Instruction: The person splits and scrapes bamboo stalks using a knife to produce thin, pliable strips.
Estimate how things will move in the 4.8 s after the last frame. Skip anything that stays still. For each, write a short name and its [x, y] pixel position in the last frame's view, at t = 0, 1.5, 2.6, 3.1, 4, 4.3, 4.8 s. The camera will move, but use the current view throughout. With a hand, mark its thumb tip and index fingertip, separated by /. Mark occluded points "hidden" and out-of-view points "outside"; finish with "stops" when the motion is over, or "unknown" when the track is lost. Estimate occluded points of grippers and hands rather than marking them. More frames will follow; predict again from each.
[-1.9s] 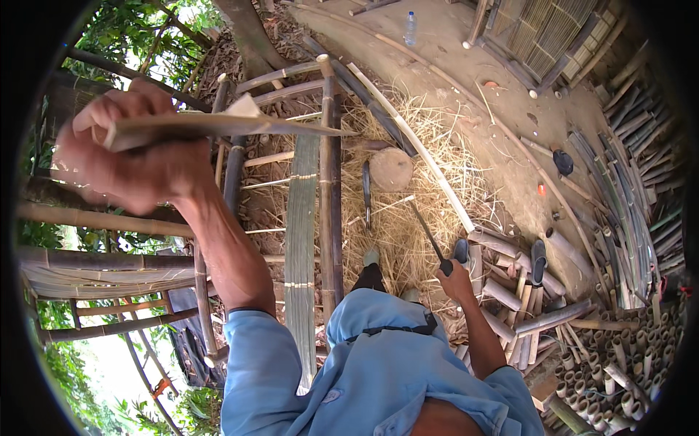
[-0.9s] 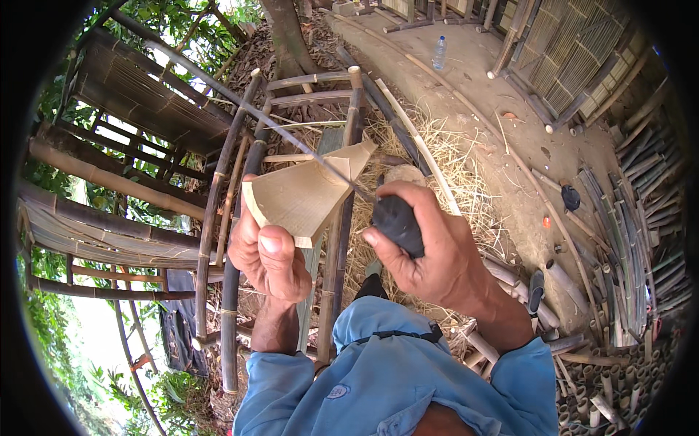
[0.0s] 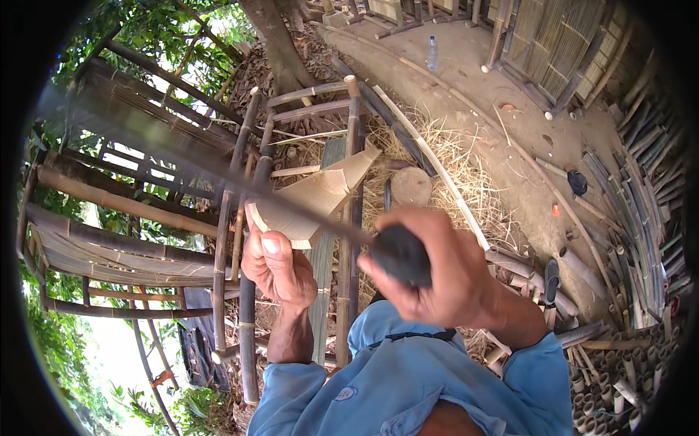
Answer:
black-handled machete knife: [295, 209] [528, 145] [508, 139] [502, 139] [466, 66] [464, 58] [437, 46]
long split bamboo slat: [322, 191] [491, 147] [492, 155] [480, 133] [433, 64] [444, 47] [409, 35]
left hand: [265, 241]/[271, 204] [489, 138]/[492, 116] [484, 159]/[494, 118] [487, 43]/[440, 50] [421, 58]/[435, 79] [404, 50]/[426, 69] outside
right hand: [373, 261]/[390, 226] [509, 259]/[541, 207] [506, 248]/[527, 218] [497, 216]/[516, 199] [489, 133]/[496, 125] [457, 125]/[466, 125] [424, 80]/[426, 76]

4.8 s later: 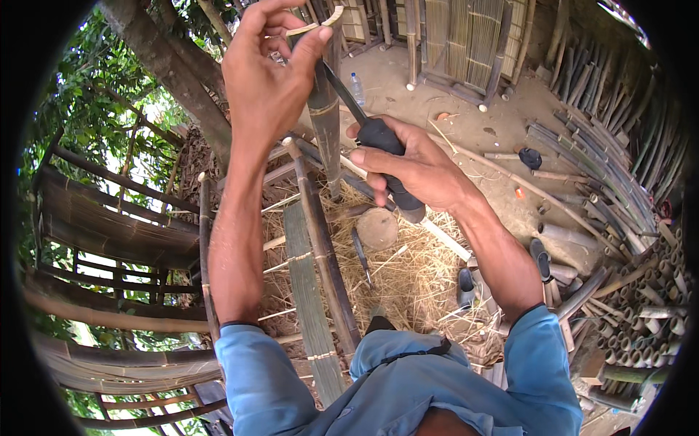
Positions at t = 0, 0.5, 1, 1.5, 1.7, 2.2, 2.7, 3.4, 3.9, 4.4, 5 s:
black-handled machete knife: [355, 111] [460, 116] [382, 157] [315, 113] [283, 66] [235, 60] [299, 127] [332, 168] [320, 132] [395, 278] [391, 272]
long split bamboo slat: [324, 114] [431, 121] [350, 122] [266, 133] [259, 129] [276, 123] [305, 165] [311, 177] hidden hidden [341, 216]
left hand: [323, 31]/[293, 2] [492, 64]/[473, 59] [406, 41]/[383, 3] [258, 3]/[262, 14] [236, 29]/[243, 36] [212, 20]/[220, 26] [248, 42]/[251, 43] [259, 29]/[258, 37] unknown
right hand: [352, 156]/[354, 144] [482, 165]/[484, 147] [387, 190]/[391, 185] [320, 152]/[334, 140] [272, 100]/[285, 84] [217, 63]/[239, 65] [309, 156]/[320, 152] [351, 195]/[359, 184] [322, 157]/[340, 149] [390, 283]/[397, 287] [386, 282]/[387, 279]

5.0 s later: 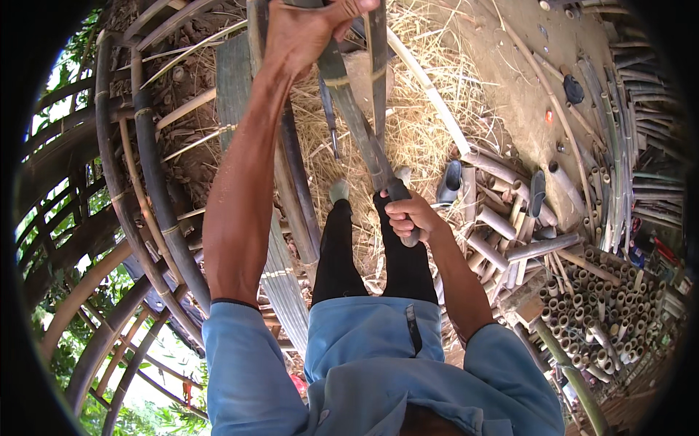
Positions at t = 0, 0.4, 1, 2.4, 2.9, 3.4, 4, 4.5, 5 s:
black-handled machete knife: [395, 190] [385, 176] [392, 177] [402, 66] outside [511, 127] [528, 212] [585, 215] [572, 234]
long split bamboo slat: [341, 96] [336, 83] [277, 38] [197, 6] [157, 32] hidden outside hidden hidden
dark-skinned bamboo slat: hidden hidden [300, 22] outside outside [404, 42] stops
left hand: outside/[351, 11] outside/[337, 5] [335, 19]/[313, 28] [290, 62]/[300, 92] [221, 29]/[280, 68] unknown
right hand: [387, 209]/[385, 197] [375, 192]/[376, 175] [400, 195]/[403, 191] [377, 138]/[389, 128] [478, 12]/[495, 29] [476, 218]/[494, 190] [490, 285]/[509, 257] [542, 262]/[542, 247] [534, 278]/[543, 256]

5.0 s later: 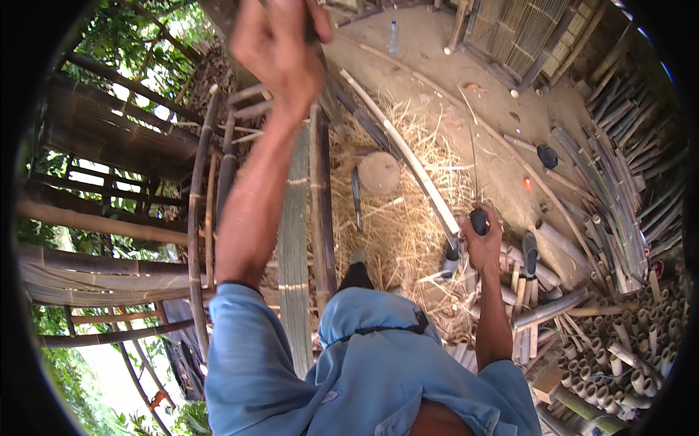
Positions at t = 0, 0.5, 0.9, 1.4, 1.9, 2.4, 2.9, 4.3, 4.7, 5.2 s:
black-handled machete knife: [476, 180] [452, 71] [389, 64] [395, 78] [447, 81] [423, 157] [447, 130] [413, 31] outside [359, 45]
long split bamboo slat: [325, 93] [363, 70] [361, 81] [371, 88] [420, 82] [407, 92] [429, 105] hidden outside [365, 71]
left hand: outside/[320, 2] [360, 61]/[323, 3] [360, 81]/[333, 38] [360, 81]/[344, 35] outside [464, 17]/[430, 24] [455, 92]/[469, 64] unknown
right hand: [462, 217]/[472, 211] [449, 189]/[471, 141] [411, 213]/[437, 132] [416, 219]/[444, 141] [459, 192]/[482, 155] [433, 190]/[446, 179] [436, 175]/[437, 170] [422, 79]/[438, 80] [415, 22]/[445, 17] [366, 78]/[387, 78]

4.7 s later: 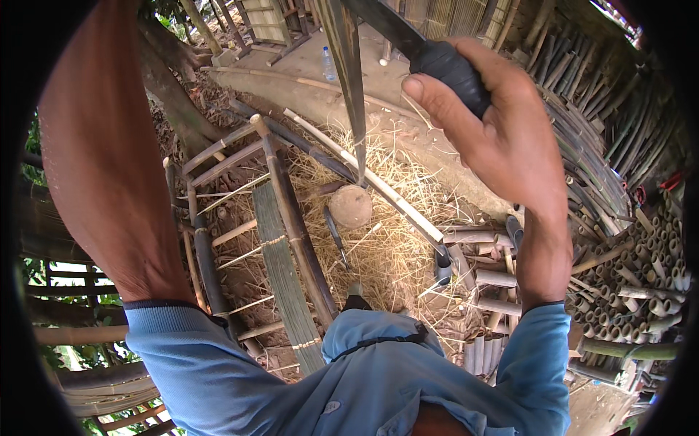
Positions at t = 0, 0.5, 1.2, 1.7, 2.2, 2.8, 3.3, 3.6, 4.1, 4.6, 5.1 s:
black-handled machete knife: [399, 33] [314, 104] [321, 116] [351, 157] [398, 251] [385, 240] [394, 256] [400, 275] [407, 274] [435, 277] [343, 239]
long split bamboo slat: [349, 76] [323, 127] [318, 139] hidden hidden [347, 192] [350, 194] [345, 195] [351, 190] [272, 241] [261, 315]
left hand: outside/[277, 11] outside [266, 12]/[264, 21] unknown
right hand: [401, 96]/[425, 71] [333, 145]/[353, 135] [338, 145]/[353, 137] [363, 174]/[371, 164] [395, 257]/[404, 260] [379, 245]/[381, 248] [391, 261]/[397, 257] [397, 280]/[400, 281] [407, 280]/[409, 276] [431, 285]/[441, 285] [362, 253]/[363, 240]

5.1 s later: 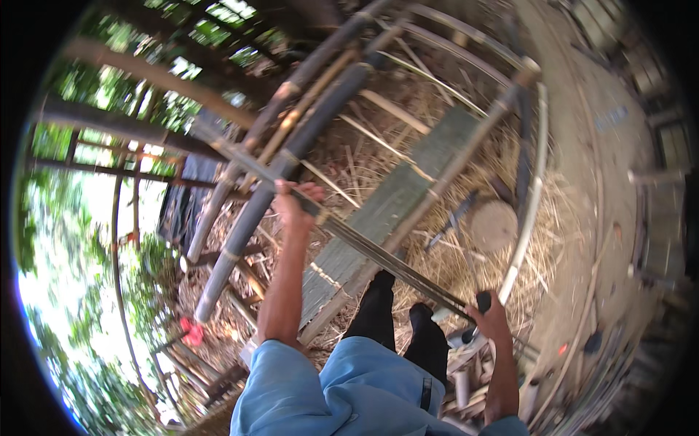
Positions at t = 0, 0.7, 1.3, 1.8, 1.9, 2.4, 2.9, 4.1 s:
black-handled machete knife: [474, 275] [470, 257] [529, 210] [470, 256] [462, 265] [470, 260] [465, 266] [511, 258]
long split bamboo slat: [333, 223] [350, 221] [399, 258] [361, 188] [357, 194] [358, 218] [381, 193] [415, 150]
dark-skinned bamboo slat: [537, 196] [537, 196] [537, 196] [537, 196] [537, 196] [537, 196] [537, 196] [533, 222]
left hand: [276, 177]/[297, 182] [384, 235]/[371, 228] [406, 254]/[386, 253] [322, 230]/[314, 243] [324, 231]/[315, 243] [333, 240]/[326, 242] [334, 241]/[329, 240] [406, 284]/[403, 280]
right hand: [467, 309]/[481, 297] [480, 299]/[490, 290] [537, 253]/[553, 238] [478, 293]/[493, 282] [472, 300]/[487, 287] [467, 292]/[483, 287] [461, 300]/[474, 298] [504, 264]/[514, 261]

